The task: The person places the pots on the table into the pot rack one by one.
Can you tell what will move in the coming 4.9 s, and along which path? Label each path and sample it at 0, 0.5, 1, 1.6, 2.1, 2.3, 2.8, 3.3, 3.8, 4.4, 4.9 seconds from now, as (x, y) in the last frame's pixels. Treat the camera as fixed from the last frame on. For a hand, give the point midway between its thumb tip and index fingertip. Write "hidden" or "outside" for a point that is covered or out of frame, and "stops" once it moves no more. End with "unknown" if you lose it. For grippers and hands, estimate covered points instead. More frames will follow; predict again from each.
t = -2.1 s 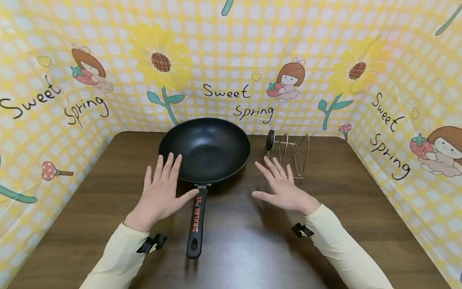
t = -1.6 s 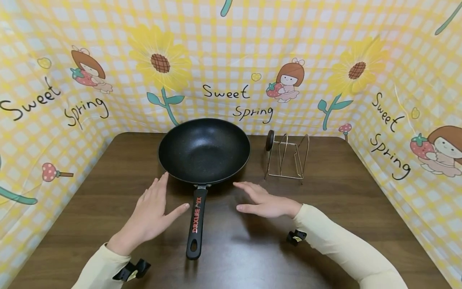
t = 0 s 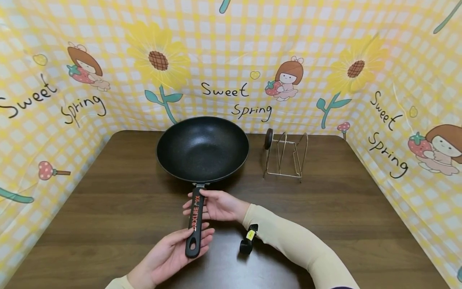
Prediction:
black wok with long handle: (203, 151) (203, 151) (203, 151) (201, 145) (206, 134) (209, 129) (222, 123) (231, 122) (238, 115) (248, 109) (247, 114)
left hand: (193, 225) (194, 225) (196, 227) (198, 230) (194, 231) (191, 231) (187, 233) (193, 234) (212, 230) (228, 225) (230, 228)
right hand: (187, 193) (187, 194) (189, 195) (190, 195) (190, 192) (189, 189) (195, 186) (201, 190) (210, 189) (218, 186) (220, 186)

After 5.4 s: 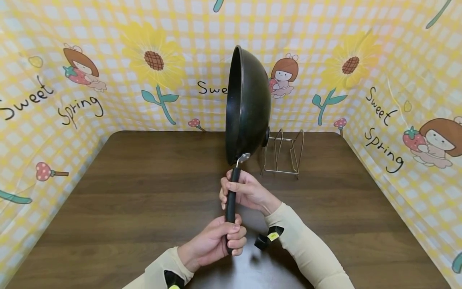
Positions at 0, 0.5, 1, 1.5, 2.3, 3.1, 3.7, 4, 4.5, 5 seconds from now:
black wok with long handle: (248, 108) (254, 101) (272, 93) (286, 86) (309, 87) (302, 99) (291, 106) (288, 111) (285, 118) (285, 120)
left hand: (231, 226) (241, 224) (250, 221) (258, 219) (270, 218) (269, 215) (266, 215) (266, 215) (264, 217) (263, 220)
right hand: (221, 183) (229, 181) (241, 177) (251, 175) (267, 174) (265, 176) (261, 178) (260, 179) (260, 182) (260, 185)

